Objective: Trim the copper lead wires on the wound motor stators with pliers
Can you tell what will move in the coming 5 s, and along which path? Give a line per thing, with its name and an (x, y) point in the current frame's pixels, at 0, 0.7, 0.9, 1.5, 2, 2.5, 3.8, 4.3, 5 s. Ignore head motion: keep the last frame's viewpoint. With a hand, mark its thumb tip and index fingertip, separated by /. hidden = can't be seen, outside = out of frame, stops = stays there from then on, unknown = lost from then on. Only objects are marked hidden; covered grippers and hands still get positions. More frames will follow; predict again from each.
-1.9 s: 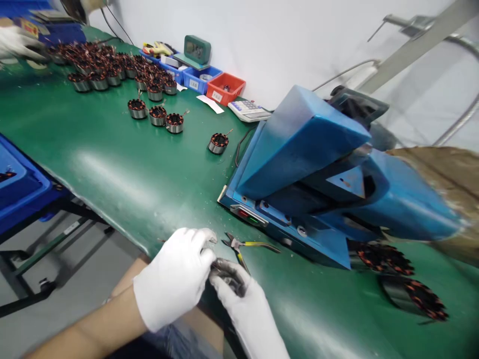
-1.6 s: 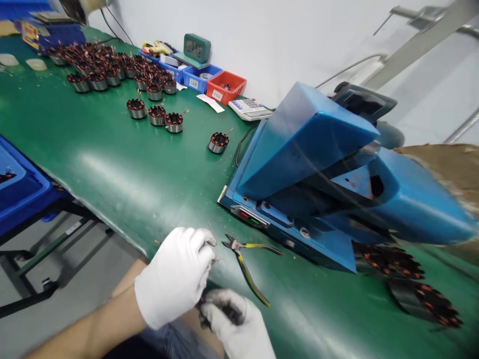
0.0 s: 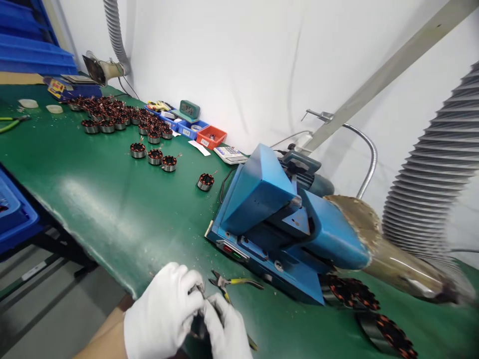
left hand: (193, 307)/(195, 311) (194, 306)/(195, 309) (192, 309)/(194, 310) (192, 307)/(195, 308) (193, 308)/(194, 309) (192, 301)/(197, 301) (192, 318)/(191, 320) stops

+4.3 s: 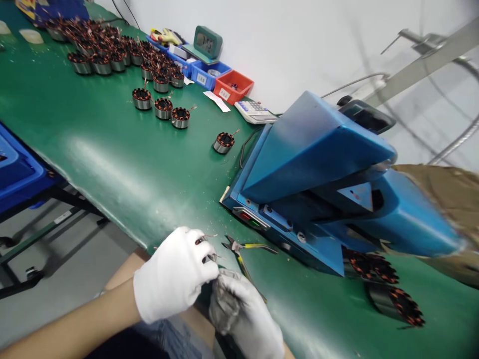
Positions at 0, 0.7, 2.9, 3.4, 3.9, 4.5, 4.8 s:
yellow-handled cutting pliers: (241, 252) (241, 252) (257, 302) (258, 297) (258, 292) (234, 287) (246, 285)
copper-wound motor stator: (198, 254) (197, 255) (201, 262) (198, 264) (202, 267) stops
left hand: (207, 273)/(203, 277) (206, 275)/(205, 278) (212, 270)/(222, 259) (208, 263)/(214, 269) (218, 273)/(220, 278) (212, 264)/(217, 269) (213, 264)/(214, 273)
right hand: (214, 271)/(221, 298) (214, 282)/(213, 277) (243, 308)/(231, 301) unknown

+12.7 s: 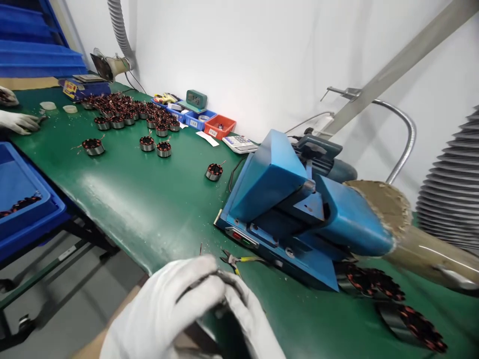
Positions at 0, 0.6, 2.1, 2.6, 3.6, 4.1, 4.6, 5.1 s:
copper-wound motor stator: (196, 297) (209, 284) (197, 281) stops
left hand: (214, 343)/(222, 278) (211, 326)/(215, 252) (212, 280)/(215, 277) (208, 284)/(204, 288) (209, 287)/(206, 290) (207, 286)/(206, 291) (208, 283)/(206, 290) (208, 282)/(206, 289)
right hand: (220, 283)/(216, 272) (207, 292)/(213, 264) (225, 293)/(218, 293) (214, 276)/(214, 284) (215, 289)/(219, 304) (213, 290)/(216, 307) stops

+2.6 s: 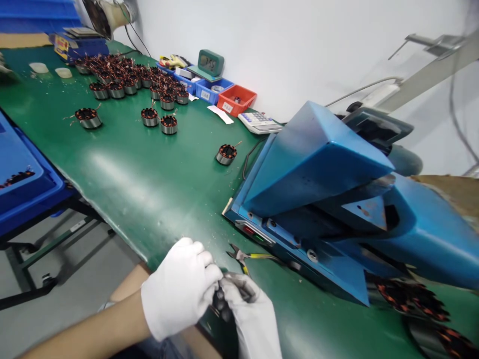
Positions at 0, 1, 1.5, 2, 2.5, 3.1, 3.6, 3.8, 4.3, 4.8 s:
copper-wound motor stator: (201, 279) (199, 280) (200, 280) (200, 279) (200, 280) (194, 274) (194, 269) (194, 267) (197, 265) (199, 269)
left hand: (212, 282)/(207, 286) (212, 286)/(209, 289) (210, 285)/(208, 290) (211, 282)/(209, 289) (212, 282)/(209, 288) (208, 272)/(209, 271) (205, 277)/(207, 267) (204, 276)/(201, 276) (200, 277)/(203, 281) (200, 281)/(205, 280)
right hand: (218, 275)/(218, 281) (219, 290)/(223, 306) (217, 291)/(219, 310) (218, 292)/(221, 310) (215, 289)/(218, 310) (257, 292)/(257, 320) (214, 278)/(213, 257) (215, 284)/(209, 273) (218, 284)/(210, 273) (214, 290)/(214, 283)

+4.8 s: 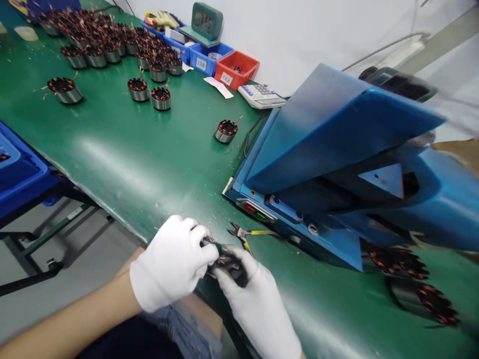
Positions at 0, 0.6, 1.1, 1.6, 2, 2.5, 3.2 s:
left hand: (202, 258)/(207, 258) (205, 257)/(206, 258) (204, 259)/(206, 258) (204, 259)/(207, 258) (208, 256)/(207, 258) (196, 251)/(201, 251) (197, 252)/(200, 256)
right hand: (217, 266)/(216, 260) (227, 264)/(215, 254) (222, 264)/(220, 268) (232, 256)/(230, 281) (222, 259)/(217, 256) (219, 262)/(220, 245) (210, 252)/(209, 260)

